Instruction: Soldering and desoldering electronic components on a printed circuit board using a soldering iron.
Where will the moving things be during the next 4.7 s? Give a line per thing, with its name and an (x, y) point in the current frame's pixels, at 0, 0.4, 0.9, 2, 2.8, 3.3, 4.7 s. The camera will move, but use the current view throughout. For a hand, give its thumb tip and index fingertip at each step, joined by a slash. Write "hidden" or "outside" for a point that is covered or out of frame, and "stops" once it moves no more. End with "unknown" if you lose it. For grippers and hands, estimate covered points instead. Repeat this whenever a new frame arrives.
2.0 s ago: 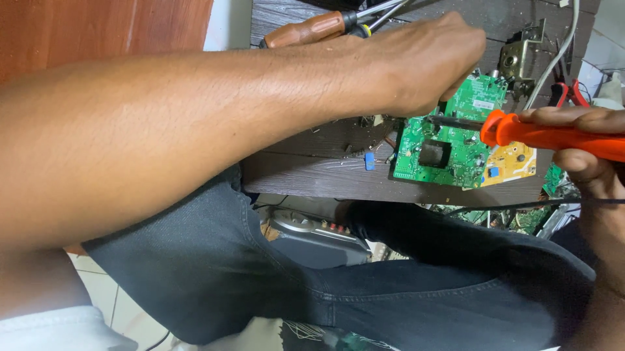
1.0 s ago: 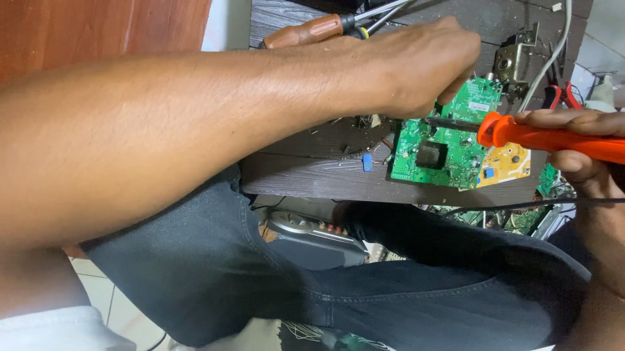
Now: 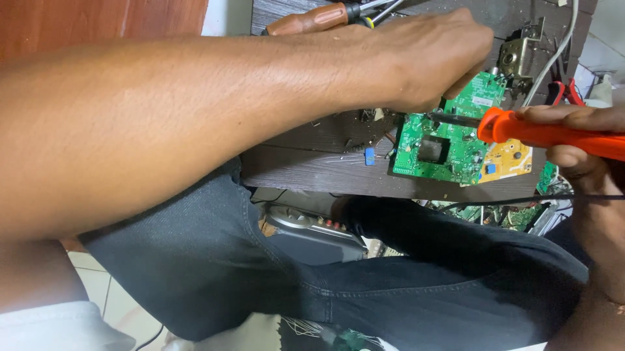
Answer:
orange soldering iron: (539, 132) (543, 124) (545, 123) (547, 124) (619, 111) (624, 113) outside
left hand: (414, 87)/(436, 94) (416, 85)/(432, 96) (414, 86)/(432, 95) (416, 87)/(441, 90) (429, 63)/(443, 79) (414, 68)/(424, 84) (415, 71)/(433, 84)
right hand: (557, 140)/(562, 117) (565, 123)/(569, 103) (567, 120)/(571, 101) (574, 126)/(579, 104) outside outside outside

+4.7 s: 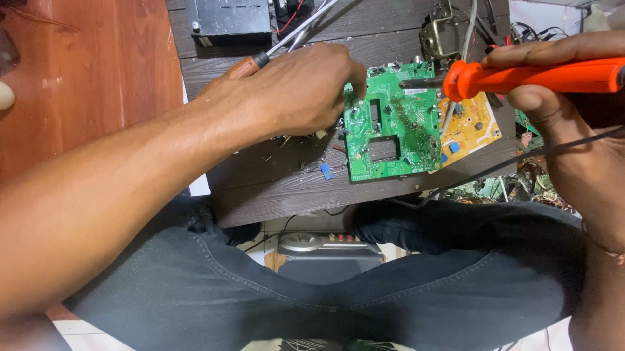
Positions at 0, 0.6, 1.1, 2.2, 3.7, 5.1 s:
orange soldering iron: (506, 80) (508, 80) (524, 73) (514, 85) (471, 134) hidden
left hand: (329, 94)/(355, 98) (329, 94)/(361, 92) (328, 94)/(354, 98) (325, 93)/(358, 90) (319, 89)/(342, 95) (321, 96)/(342, 97)
right hand: (517, 78)/(526, 53) (514, 72)/(513, 57) (533, 66)/(534, 50) (523, 82)/(529, 58) (475, 136)/(480, 116) unknown

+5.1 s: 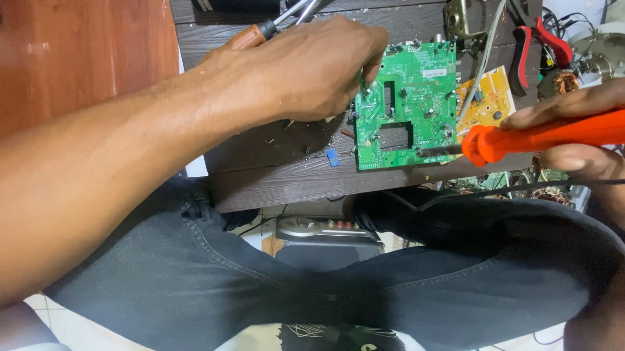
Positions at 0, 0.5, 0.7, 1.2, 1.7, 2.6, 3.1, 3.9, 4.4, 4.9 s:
orange soldering iron: hidden hidden hidden (522, 126) (524, 119) (515, 103) (511, 107) (500, 123) (512, 105) (498, 139)
left hand: (334, 78)/(358, 80) (335, 74)/(360, 81) (335, 77)/(360, 83) (332, 82)/(358, 83) (334, 81)/(359, 83) (340, 80)/(362, 82) (352, 78)/(364, 81) (349, 79)/(370, 77) (344, 78)/(372, 83) (338, 75)/(373, 84)

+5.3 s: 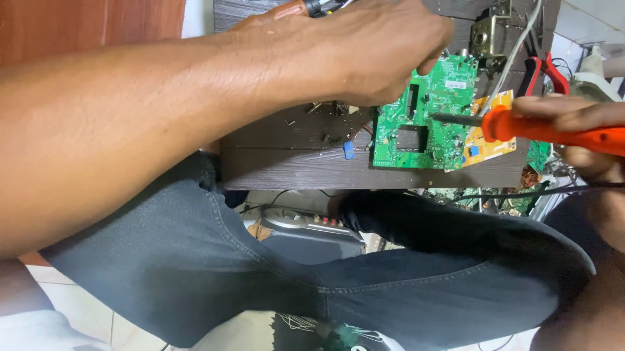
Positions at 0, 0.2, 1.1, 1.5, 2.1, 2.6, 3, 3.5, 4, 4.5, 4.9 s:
orange soldering iron: (541, 131) (540, 130) (588, 107) (591, 94) (592, 64) (624, 65) outside (615, 101) (615, 110) outside outside
left hand: (377, 53)/(413, 70) (386, 64)/(413, 76) (394, 58)/(416, 62) (396, 70)/(419, 69) (425, 82)/(444, 84) (434, 75)/(451, 81) (444, 73)/(449, 74) (446, 82)/(452, 81) (444, 81)/(445, 84) (415, 66)/(415, 74) (405, 42)/(411, 50)
right hand: (566, 153)/(532, 107) (573, 135)/(552, 108) (605, 104)/(614, 85) (619, 90)/(613, 70) (619, 60)/outside outside outside outside outside outside outside

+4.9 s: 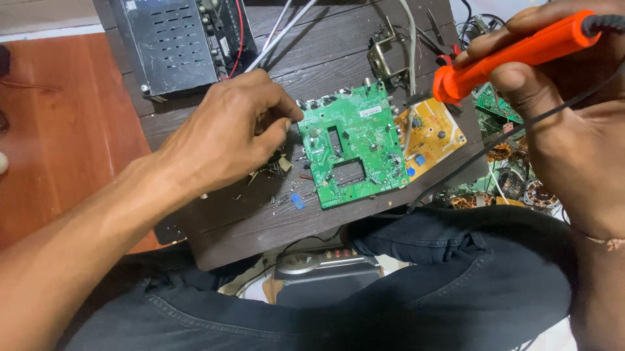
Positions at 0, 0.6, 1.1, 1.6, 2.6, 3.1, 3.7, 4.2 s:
orange soldering iron: (493, 67) (433, 72) (366, 85) (343, 79) (306, 88) (304, 97) (328, 91) (321, 94)
left hand: (280, 122)/(294, 121) (272, 126)/(293, 117) (262, 136)/(274, 130) (254, 149)/(254, 146) (245, 153)/(252, 150) (249, 155)/(255, 153) (253, 148)/(264, 148) (257, 149)/(264, 148)
right hand: (499, 59)/(519, 24) (449, 71)/(457, 23) (369, 82)/(389, 38) (344, 74)/(362, 33) (307, 92)/(319, 47) (300, 101)/(316, 69) (325, 86)/(345, 55) (320, 95)/(339, 58)

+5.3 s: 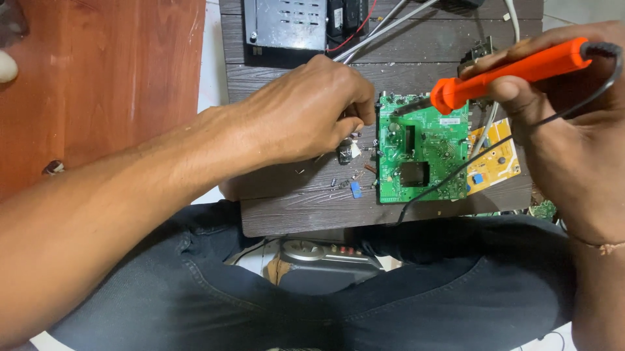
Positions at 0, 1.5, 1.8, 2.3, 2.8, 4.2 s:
orange soldering iron: (486, 83) (484, 85) (479, 85) (481, 86) (479, 86) (474, 87)
right hand: (497, 73)/(521, 56) (492, 79)/(516, 54) (486, 79)/(512, 54) (490, 80)/(509, 54) (485, 87)/(507, 53) (485, 87)/(500, 56)

